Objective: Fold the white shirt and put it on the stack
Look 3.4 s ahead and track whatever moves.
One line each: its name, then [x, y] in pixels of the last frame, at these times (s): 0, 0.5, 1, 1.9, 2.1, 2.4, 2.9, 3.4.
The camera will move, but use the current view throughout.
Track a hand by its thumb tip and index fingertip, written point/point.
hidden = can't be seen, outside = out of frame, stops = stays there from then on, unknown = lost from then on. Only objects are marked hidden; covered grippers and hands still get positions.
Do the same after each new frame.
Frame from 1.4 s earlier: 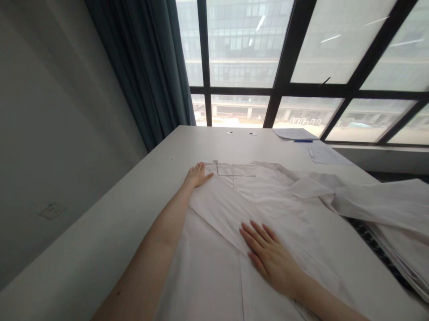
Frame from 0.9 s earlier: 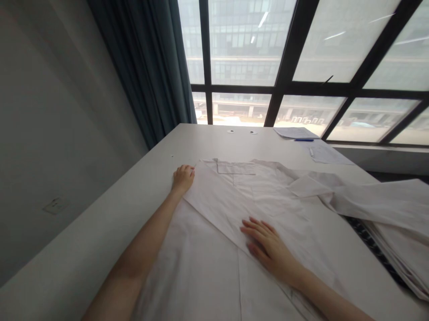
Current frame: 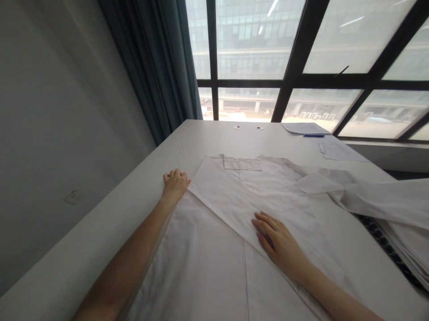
left hand: [188, 179]/[186, 180] [199, 201]/[220, 191] [189, 192]/[203, 187] [190, 189]/[202, 186] [188, 189]/[202, 185] [186, 191]/[202, 184] [213, 199]/[216, 186] [210, 198]/[209, 183]
right hand: [260, 234]/[252, 222] [259, 238]/[251, 226] [258, 248]/[256, 251] [261, 242]/[259, 243] [259, 243]/[255, 244] [257, 244]/[246, 235] [254, 249]/[239, 233] [268, 282]/[256, 243]

